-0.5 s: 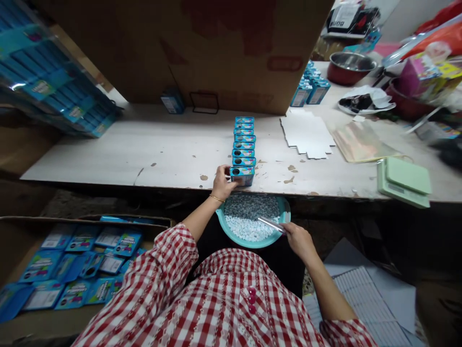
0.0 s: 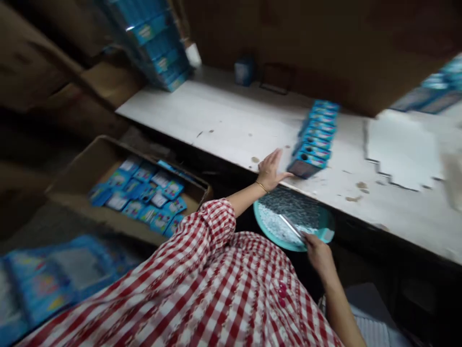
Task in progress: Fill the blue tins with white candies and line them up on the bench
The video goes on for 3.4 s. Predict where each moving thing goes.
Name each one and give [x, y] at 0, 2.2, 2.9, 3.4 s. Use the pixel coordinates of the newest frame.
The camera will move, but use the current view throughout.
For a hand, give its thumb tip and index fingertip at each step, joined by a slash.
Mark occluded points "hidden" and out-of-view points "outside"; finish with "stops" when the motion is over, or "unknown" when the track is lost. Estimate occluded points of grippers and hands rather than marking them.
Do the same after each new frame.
metal scoop: [293, 228] hidden [285, 211] [302, 211]
blue candy tin: hidden [241, 229] [248, 217] [274, 203]
left hand: [284, 173]/[277, 153] [239, 243]/[245, 221] [242, 221]/[244, 209] [272, 208]/[274, 194]
right hand: [304, 241]/[298, 235] [286, 219]/[281, 218] [291, 219]/[286, 216] [313, 223]/[304, 216]

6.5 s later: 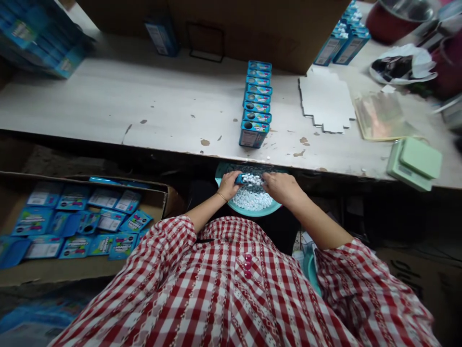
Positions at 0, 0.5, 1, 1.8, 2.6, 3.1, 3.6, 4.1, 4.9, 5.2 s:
metal scoop: [254, 180] [256, 179] [256, 180] [256, 181] [258, 182] [259, 182] [254, 180] [247, 188] [251, 182] [250, 179]
blue candy tin: [242, 180] [245, 180] [240, 182] [245, 180] [238, 178] [232, 175] [245, 183] [234, 180] [242, 181] [241, 181]
left hand: [241, 184]/[243, 175] [242, 185]/[242, 176] [242, 177]/[236, 176] [241, 184]/[241, 175] [239, 182]/[234, 176] [233, 181]/[229, 171] [242, 187]/[244, 178] [234, 186]/[232, 175] [238, 185]/[239, 176] [236, 185]/[239, 176]
right hand: [263, 183]/[264, 181] [269, 186]/[270, 184] [248, 189]/[247, 188] [267, 187]/[263, 182] [251, 190]/[251, 188] [269, 190]/[265, 185] [262, 185]/[262, 186] [254, 192]/[253, 189] [261, 187]/[260, 185] [261, 184]/[261, 187]

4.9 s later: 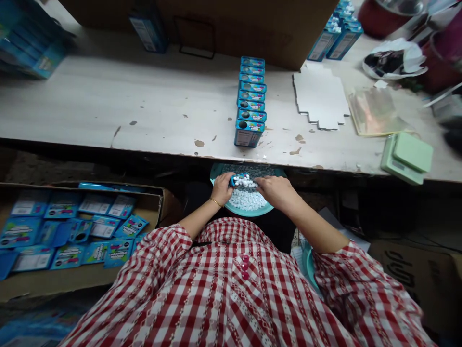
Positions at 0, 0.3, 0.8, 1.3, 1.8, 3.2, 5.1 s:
metal scoop: [248, 182] [247, 179] [284, 176] [269, 187] [261, 186] hidden hidden
blue candy tin: [239, 181] [238, 181] [248, 153] [249, 142] stops
blue candy tin: hidden hidden hidden hidden hidden [206, 212] [238, 185]
left hand: [235, 185]/[236, 176] [233, 185]/[236, 176] [243, 160]/[241, 146] [230, 154]/[214, 139] unknown
right hand: [258, 187]/[257, 185] [259, 185]/[258, 187] [295, 190]/[293, 180] [275, 198]/[276, 192] [264, 196]/[269, 191] [246, 189]/[247, 186] unknown

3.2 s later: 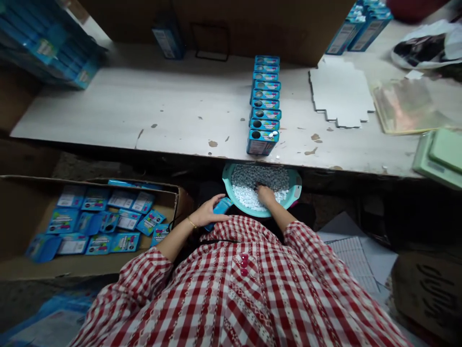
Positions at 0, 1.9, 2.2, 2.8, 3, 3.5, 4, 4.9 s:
metal scoop: hidden hidden [264, 186] [264, 184] [265, 181] [268, 182] [271, 182] [278, 181]
blue candy tin: [219, 211] [249, 185] [244, 178] [254, 184] [251, 182] [242, 186] [240, 179] [256, 181]
left hand: [228, 217]/[225, 194] [253, 186]/[250, 180] [245, 186]/[242, 173] [250, 189]/[257, 178] [250, 188]/[252, 177] [246, 182]/[240, 178] [243, 183]/[238, 171] [256, 187]/[259, 176]

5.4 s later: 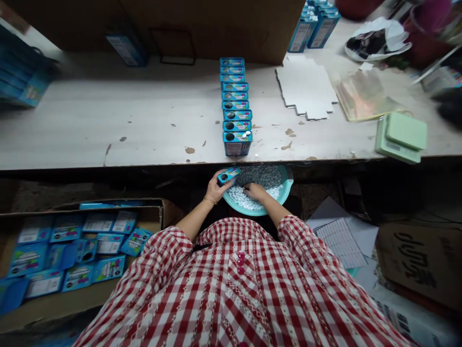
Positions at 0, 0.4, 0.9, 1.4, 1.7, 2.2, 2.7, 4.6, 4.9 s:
metal scoop: [258, 182] [257, 184] [252, 183] [248, 186] [250, 185] [250, 184] [266, 184] [269, 190] [269, 190]
blue candy tin: [238, 126] [238, 126] [238, 126] [238, 126] [238, 126] [238, 126] [238, 126] [235, 98] [237, 104]
blue candy tin: [238, 144] [238, 144] [238, 144] [238, 144] [238, 144] [238, 144] [238, 144] [236, 110] [237, 111]
blue candy tin: [229, 176] [233, 179] [240, 183] [231, 177] [226, 176] [242, 182] [243, 183] [237, 120] [237, 121]
row of blue candy tins: [235, 90] [235, 90] [235, 90] [235, 90] [235, 90] [235, 90] [235, 90] [238, 65] [237, 71]
left hand: [232, 182]/[227, 171] [235, 184]/[232, 172] [241, 188]/[244, 177] [233, 182]/[229, 171] [230, 182]/[225, 171] [239, 188]/[243, 176] [234, 190]/[241, 178] unknown
right hand: [245, 191]/[244, 190] [265, 190]/[262, 188] [267, 185]/[266, 185] [253, 189]/[248, 187] [262, 189]/[257, 186] [264, 184]/[262, 187] [284, 188]/[280, 190] [241, 126]/[238, 90] [273, 160]/[271, 146]

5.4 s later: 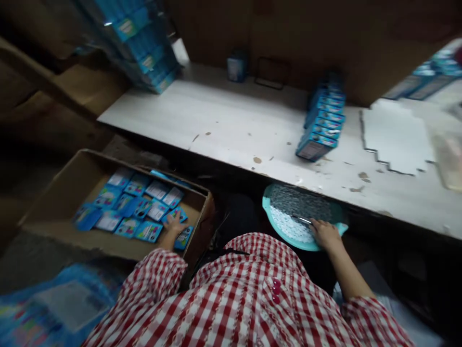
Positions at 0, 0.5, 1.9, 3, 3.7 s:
metal scoop: [303, 221] [308, 218] [316, 212] [312, 203] [314, 222]
blue candy tin: [175, 218] [180, 211] [287, 201] [300, 210] [286, 207]
left hand: [190, 222]/[183, 214] [185, 207]/[176, 207] [287, 208]/[287, 197] [300, 222]/[303, 207] [291, 204]/[282, 198]
right hand: [312, 226]/[310, 220] [318, 229]/[315, 221] [328, 225]/[322, 212] [303, 216]/[306, 207] [327, 232]/[320, 228]

